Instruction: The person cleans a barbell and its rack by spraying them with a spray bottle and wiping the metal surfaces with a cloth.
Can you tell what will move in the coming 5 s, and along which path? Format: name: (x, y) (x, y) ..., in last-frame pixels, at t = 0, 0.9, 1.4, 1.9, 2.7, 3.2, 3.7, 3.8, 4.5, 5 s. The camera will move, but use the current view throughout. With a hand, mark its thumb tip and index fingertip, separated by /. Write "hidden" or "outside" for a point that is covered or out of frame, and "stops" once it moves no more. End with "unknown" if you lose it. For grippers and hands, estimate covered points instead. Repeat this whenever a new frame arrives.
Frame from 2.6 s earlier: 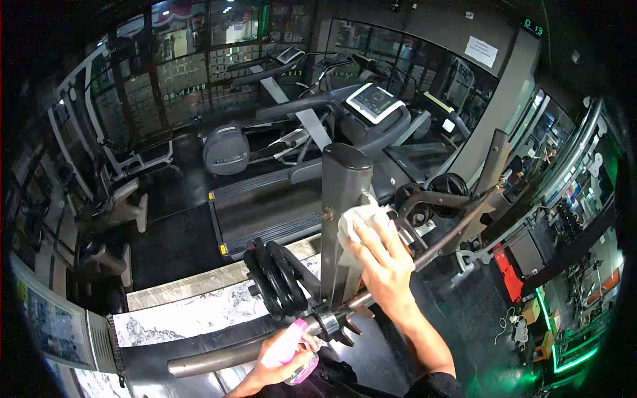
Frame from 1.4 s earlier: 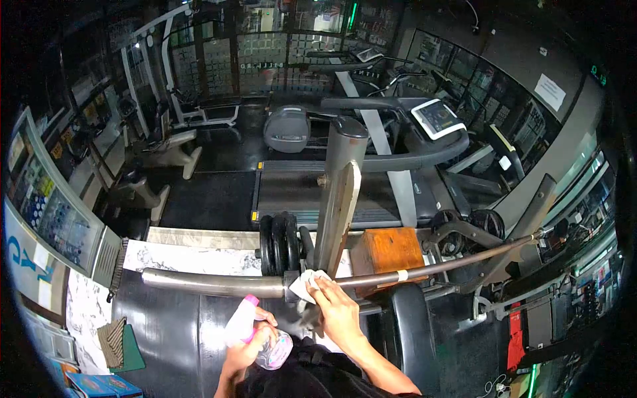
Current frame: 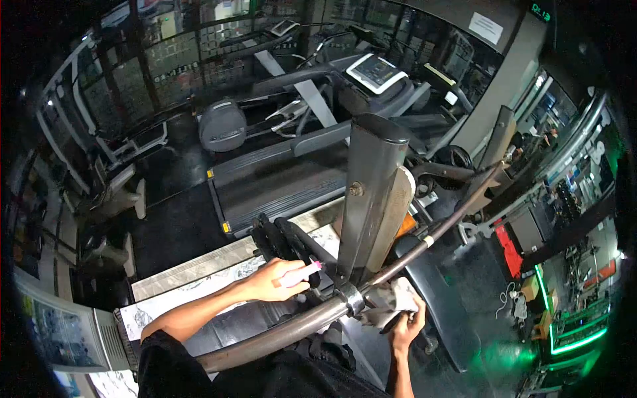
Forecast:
clear spray bottle with pink nozzle: (297, 276) (279, 279) (275, 281) (274, 277) (278, 275) (287, 291) (290, 296) (292, 298) (260, 301) (246, 301)
off-white cleaning cloth: (394, 298) (339, 247) (343, 253) (348, 260) (374, 244) (399, 187) (358, 148) (355, 145) (331, 246) (319, 140)
left hand: (307, 286)/(309, 274) (296, 285)/(296, 278) (291, 286)/(291, 278) (293, 282)/(293, 274) (296, 283)/(297, 273) (302, 303)/(314, 277) (307, 309)/(318, 283) (309, 312)/(320, 286) (278, 310)/(279, 298) (271, 310)/(270, 302)
right hand: (406, 310)/(409, 292) (344, 263)/(345, 260) (338, 277)/(340, 275) (356, 273)/(359, 268) (385, 270)/(372, 256) (402, 225)/(393, 205) (367, 117)/(361, 107) (355, 109)/(353, 108) (304, 245)/(295, 238) (337, 136)/(332, 111)

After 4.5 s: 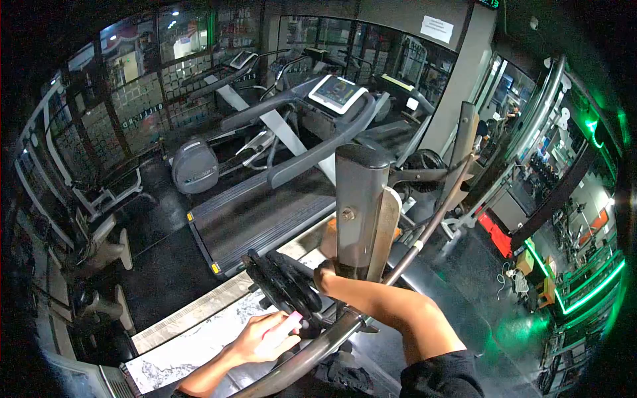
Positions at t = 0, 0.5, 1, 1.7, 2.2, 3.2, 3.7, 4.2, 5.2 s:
clear spray bottle with pink nozzle: (279, 332) (268, 335) (274, 353) (338, 384) (380, 353) (422, 392) (436, 357) (437, 305) (453, 274)
off-white cleaning cloth: (326, 269) (316, 179) (351, 159) (376, 177) (377, 277) (401, 299) (420, 273) (410, 234) (413, 218)
left hand: (298, 337)/(296, 326) (293, 339)/(290, 331) (303, 349)/(300, 341) (347, 367)/(342, 368) (389, 342)/(383, 338) (428, 378)/(418, 378) (444, 345)/(436, 344) (446, 292)/(423, 300) (449, 257)/(445, 265)
right hand: (301, 273)/(290, 268) (330, 173)/(323, 151) (336, 133)/(329, 128) (392, 192)/(381, 173) (389, 287)/(379, 272) (405, 286)/(399, 279) (425, 261)/(414, 260) (411, 224)/(398, 223) (414, 204)/(403, 207)

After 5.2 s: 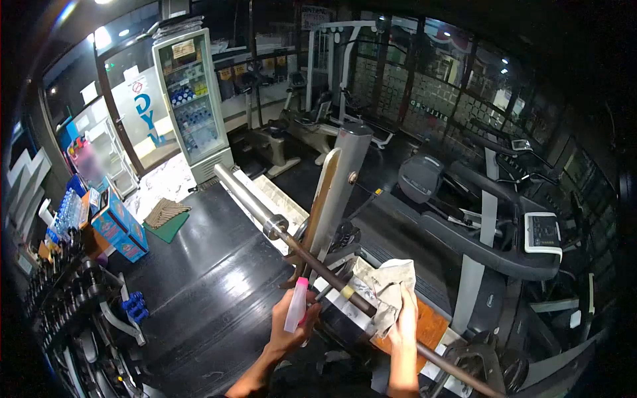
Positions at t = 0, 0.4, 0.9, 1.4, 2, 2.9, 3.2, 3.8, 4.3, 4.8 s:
clear spray bottle with pink nozzle: (298, 308) (321, 285) (332, 274) (338, 271) (310, 303) (304, 306) (306, 310) (311, 312) (311, 319) (307, 324)
off-white cleaning cloth: (388, 289) (409, 285) (392, 281) (389, 175) (311, 242) (358, 176) (373, 156) (333, 253) (337, 231) (359, 178)
left hand: (320, 304)/(312, 299) (341, 280)/(331, 271) (348, 273)/(339, 263) (355, 270)/(347, 257) (327, 300)/(321, 292) (321, 303)/(316, 293) (322, 301)/(314, 292) (326, 302)/(314, 292) (329, 313)/(314, 302) (323, 316)/(308, 302)
right hand: (404, 282)/(398, 273) (420, 273)/(412, 272) (402, 272)/(395, 272) (398, 168)/(397, 150) (326, 240)/(319, 214) (366, 185)/(363, 166) (385, 149)/(385, 139) (337, 240)/(337, 234) (339, 213)/(333, 208) (362, 170)/(361, 160)

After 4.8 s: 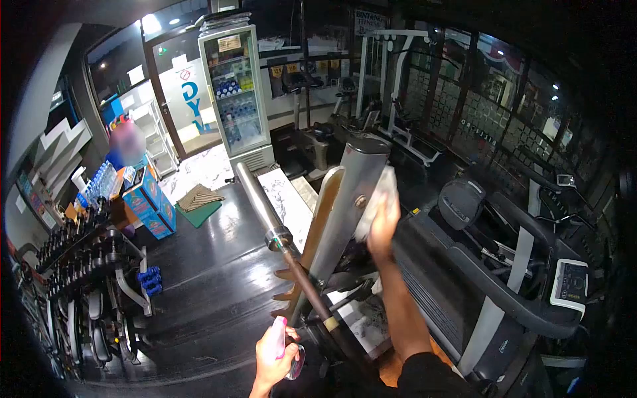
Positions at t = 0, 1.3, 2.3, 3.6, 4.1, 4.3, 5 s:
clear spray bottle with pink nozzle: (280, 344) (285, 336) (296, 336) (290, 346) (288, 342) stops
off-white cleaning cloth: (377, 201) (335, 197) (334, 198) (353, 260) (331, 258) (329, 271) (311, 268)
left hand: (298, 342)/(290, 323) (301, 331)/(294, 315) (313, 331)/(308, 319) (309, 342)/(304, 331) (305, 337)/(298, 322) stops
right hand: (381, 193)/(383, 181) (349, 216)/(336, 193) (350, 215)/(342, 190) (366, 251)/(371, 242) (335, 268)/(322, 258) (339, 277)/(328, 269) (313, 282)/(311, 265)

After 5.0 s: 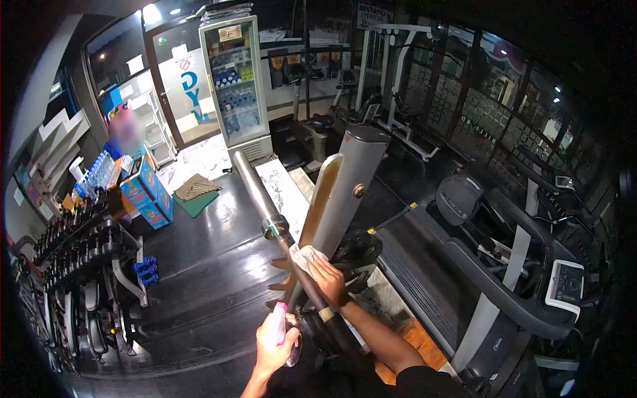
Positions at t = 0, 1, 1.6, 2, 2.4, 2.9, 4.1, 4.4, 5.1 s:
clear spray bottle with pink nozzle: (281, 330) (268, 332) (269, 336) (271, 337) (277, 341) (285, 338) (298, 330) (287, 333) (267, 340)
off-white cleaning cloth: (307, 258) (302, 263) (342, 234) (321, 269) (351, 252) (330, 271) (368, 205) (337, 261) (297, 274)
left hand: (296, 323)/(290, 314) (283, 326)/(277, 311) (285, 329)/(279, 320) (286, 331)/(281, 324) (295, 337)/(290, 329) (305, 336)/(299, 329) (318, 337)/(318, 321) (304, 340)/(302, 330) (282, 339)/(281, 332)
right hand: (309, 272)/(307, 255) (305, 278)/(307, 258) (343, 250)/(345, 235) (319, 284)/(311, 274) (373, 244)/(377, 237) (324, 274)/(328, 270) (374, 189)/(379, 181) (342, 253)/(348, 251) (318, 268)/(307, 253)

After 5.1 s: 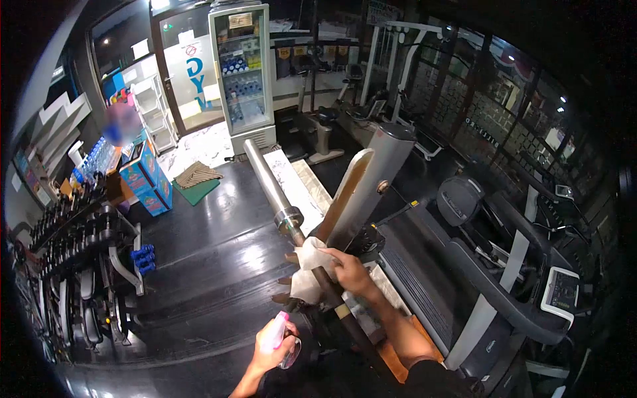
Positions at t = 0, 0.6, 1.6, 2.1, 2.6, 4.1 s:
clear spray bottle with pink nozzle: (279, 336) (274, 344) (248, 342) (209, 340) (208, 333) (222, 333)
off-white cleaning cloth: (311, 269) (295, 257) (343, 281) (286, 319) (352, 253) (317, 279)
left hand: (294, 336)/(293, 328) (288, 340)/(285, 332) (268, 341)/(264, 334) (225, 345)/(228, 339) (224, 336)/(224, 331) (238, 334)/(237, 329)
right hand: (332, 263)/(321, 247) (311, 266)/(294, 254) (355, 259)/(344, 243) (297, 310)/(293, 304) (336, 254)/(351, 249) (303, 278)/(314, 270)

